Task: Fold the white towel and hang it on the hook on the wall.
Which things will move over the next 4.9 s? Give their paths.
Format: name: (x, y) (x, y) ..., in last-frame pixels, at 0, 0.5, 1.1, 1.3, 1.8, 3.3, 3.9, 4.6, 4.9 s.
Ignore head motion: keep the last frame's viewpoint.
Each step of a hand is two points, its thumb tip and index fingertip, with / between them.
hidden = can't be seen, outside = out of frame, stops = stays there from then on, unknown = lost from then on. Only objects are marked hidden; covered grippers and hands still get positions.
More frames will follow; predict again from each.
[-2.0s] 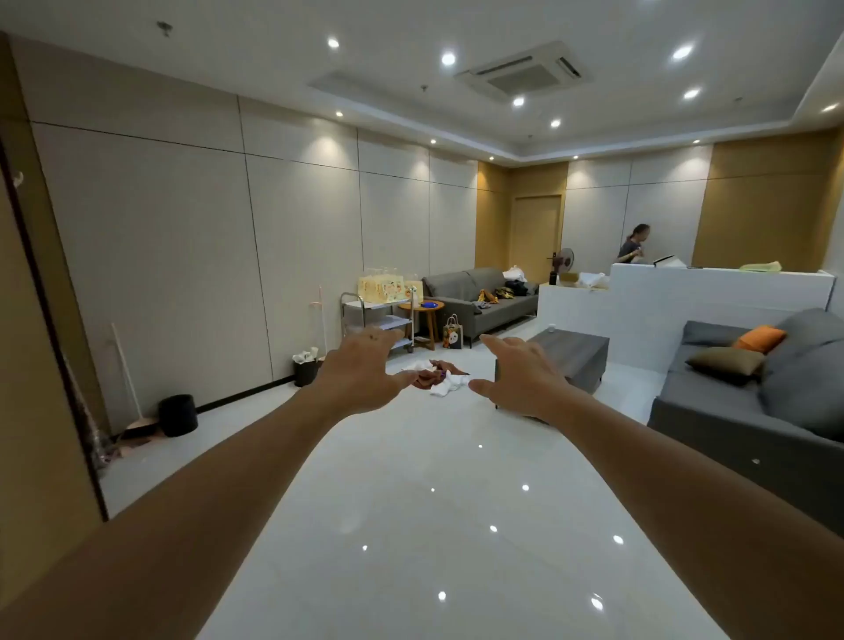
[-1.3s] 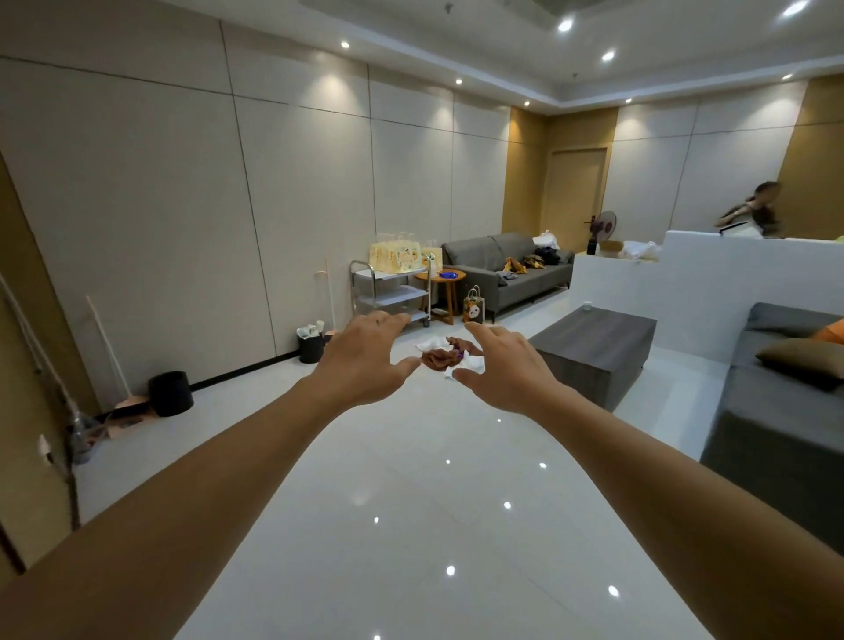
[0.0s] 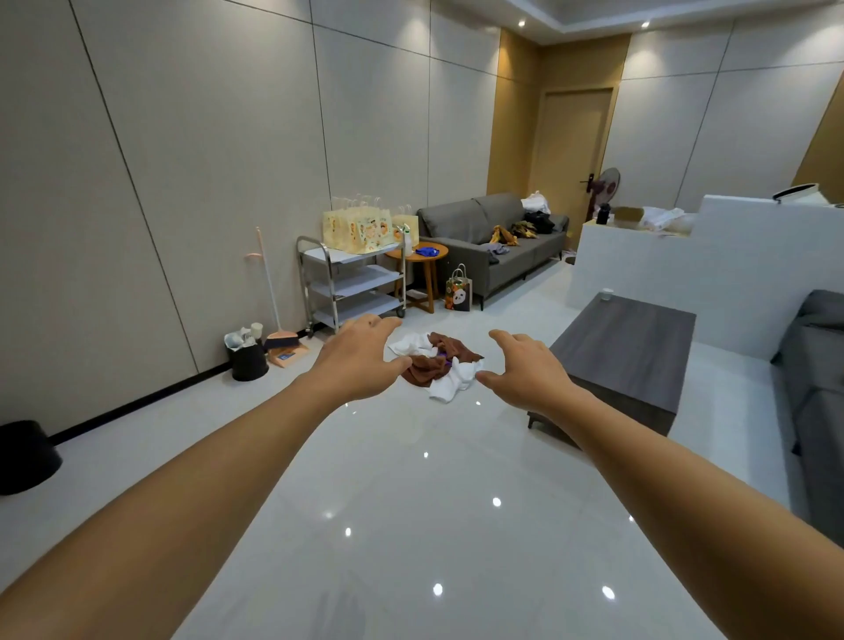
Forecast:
white towel: (446, 387) (446, 387) (446, 387) (446, 387) (446, 387) (446, 387) (454, 374) (453, 307) (467, 273)
left hand: (413, 353)/(399, 314) (446, 269)/(435, 250) (439, 241)/(433, 230) (436, 237)/(431, 228) (438, 252)/(435, 246) (419, 366)/(417, 369) (424, 368)/(422, 371) (456, 296)/(457, 299) (469, 254)/(478, 253)
right hand: (476, 370)/(491, 328) (486, 277)/(494, 257) (464, 251)/(471, 239) (461, 247)/(468, 236) (459, 258)/(463, 254) (443, 382)/(442, 386) (443, 377)/(445, 379) (459, 294)/(460, 296) (475, 251)/(473, 250)

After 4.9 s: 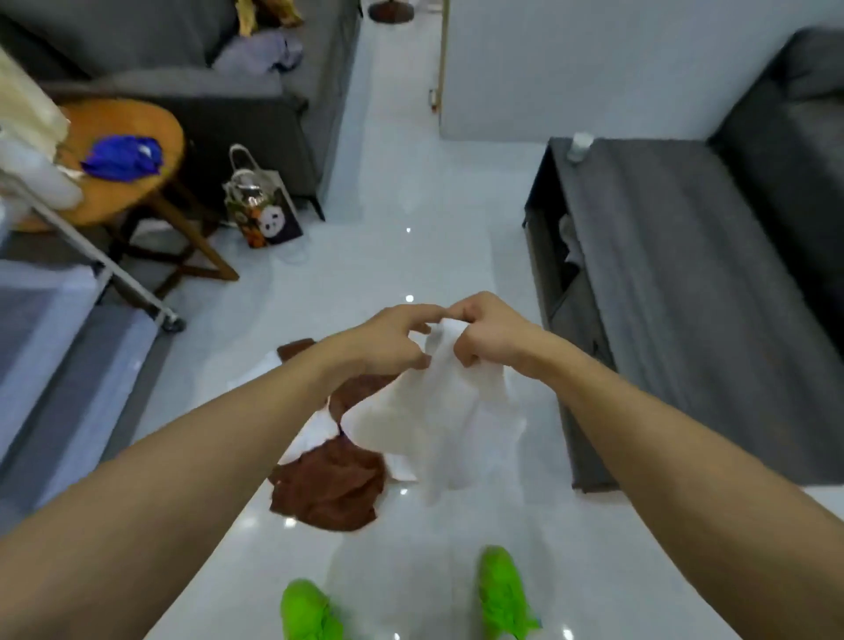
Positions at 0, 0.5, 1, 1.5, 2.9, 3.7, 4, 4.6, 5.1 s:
white towel: (442, 412) (544, 301) (602, 383) (564, 600) outside outside outside outside outside
left hand: (429, 358)/(456, 325) (698, 163)/(624, 202) outside/(767, 213) outside/(669, 589) outside outside outside outside outside
right hand: (471, 359)/(456, 352) (709, 191)/(750, 198) (778, 488)/(786, 466) outside outside outside outside outside outside

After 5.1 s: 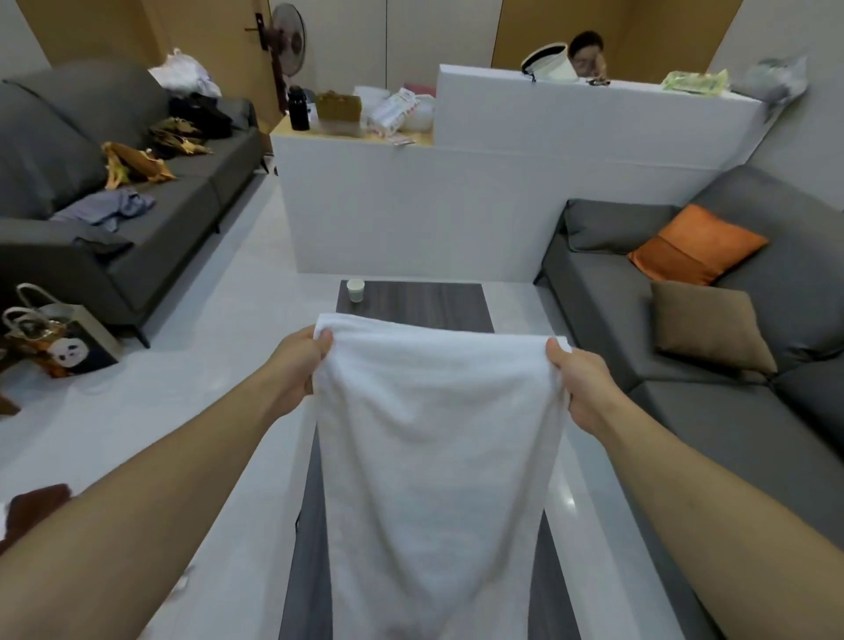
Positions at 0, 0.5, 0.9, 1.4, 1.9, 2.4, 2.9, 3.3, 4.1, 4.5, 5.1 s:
white towel: (438, 475) (423, 279) (426, 393) (412, 549) (411, 585) (401, 563) (398, 563) (397, 557) (398, 517) (405, 521) (409, 531)
left hand: (329, 325)/(341, 329) (307, 160)/(330, 184) (320, 369)/(321, 377) (324, 571)/(329, 577) (307, 568)/(310, 577) (311, 508)/(315, 514) (322, 518)/(316, 515) (354, 556)/(342, 527) outside/(352, 639) outside outside
right hand: (546, 337)/(543, 348) (545, 177)/(542, 212) (538, 373)/(537, 374) (538, 556)/(543, 559) (496, 530)/(502, 537) (450, 474)/(450, 481) (440, 493)/(449, 495) (424, 527)/(433, 514) outside/(446, 598) (478, 609)/(503, 579) (498, 602)/(509, 602)

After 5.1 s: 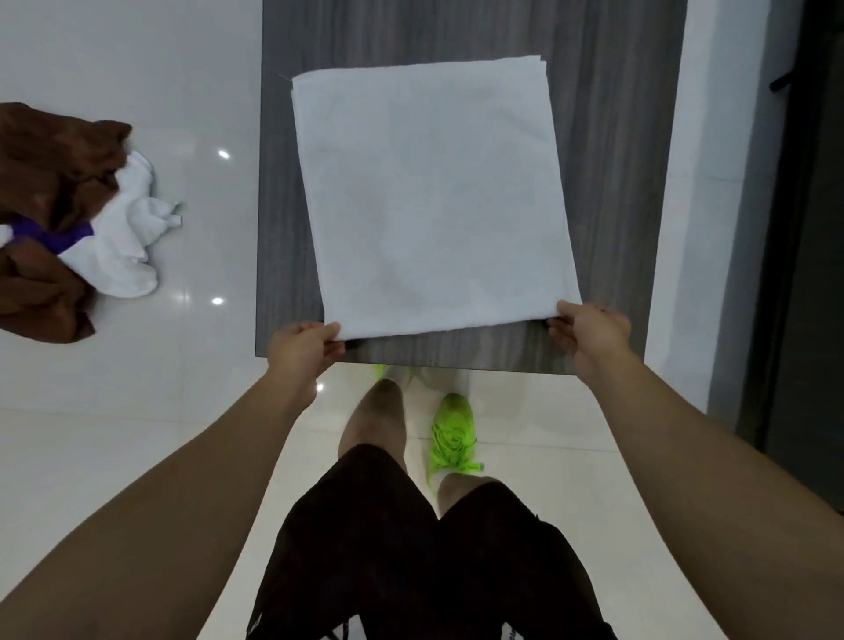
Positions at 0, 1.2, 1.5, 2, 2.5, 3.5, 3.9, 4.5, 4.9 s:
white towel: (435, 198) outside hidden hidden hidden outside outside outside outside

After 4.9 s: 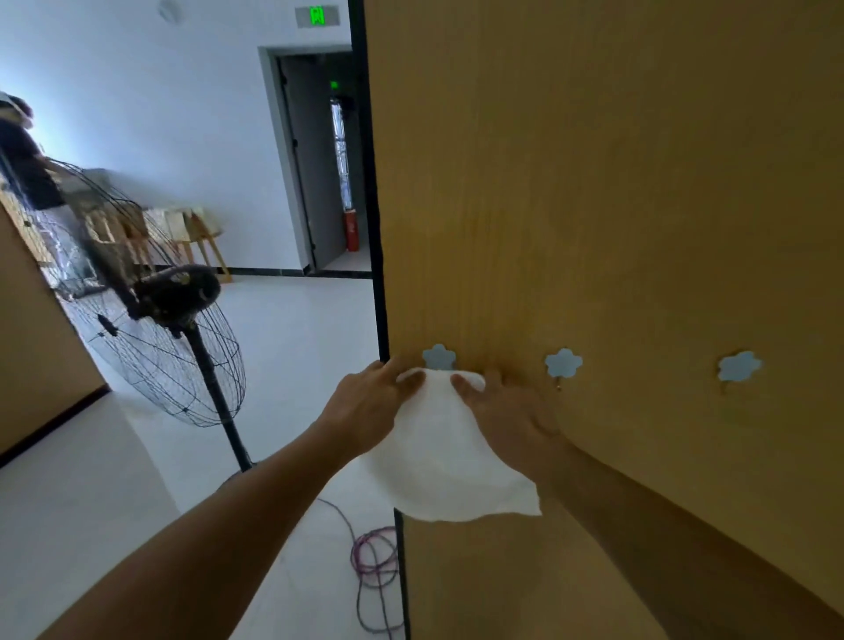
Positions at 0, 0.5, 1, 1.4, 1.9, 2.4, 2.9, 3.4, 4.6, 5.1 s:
white towel: (446, 455) (438, 481) (437, 505) (446, 517) (460, 484) (460, 484) hidden hidden hidden hidden
left hand: (400, 394)/(425, 359) (415, 406)/(428, 390) (424, 408)/(432, 408) (422, 424)/(432, 420) (420, 570)/(432, 539) outside unknown
right hand: (467, 441)/(466, 400) (460, 424)/(442, 384) (454, 424)/(443, 406) (442, 460)/(442, 439) (420, 613)/(450, 581) outside unknown

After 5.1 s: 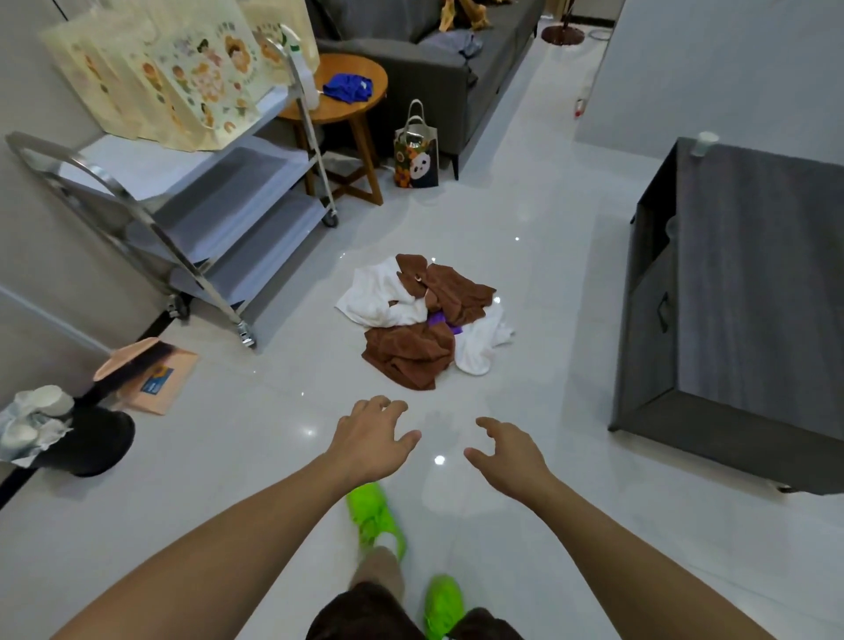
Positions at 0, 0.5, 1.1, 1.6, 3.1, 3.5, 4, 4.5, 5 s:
white towel: (481, 339) (481, 339) (481, 339) (481, 339) (482, 327) (482, 305) (475, 255) (494, 164) (555, 225)
left hand: (417, 430)/(403, 403) (391, 304)/(385, 297) (387, 291)/(379, 293) (427, 331)/(419, 335) (448, 343)/(443, 347) (463, 297)/(455, 305) (478, 208)/(487, 207) (526, 89)/(512, 89) (598, 72)/(585, 70)
right hand: (466, 447)/(479, 418) (443, 328)/(457, 319) (437, 310)/(447, 311) (479, 337)/(483, 339) (484, 344)/(484, 345) (485, 309)/(486, 311) (495, 210)/(496, 209) (534, 79)/(534, 84) (607, 193)/(612, 192)

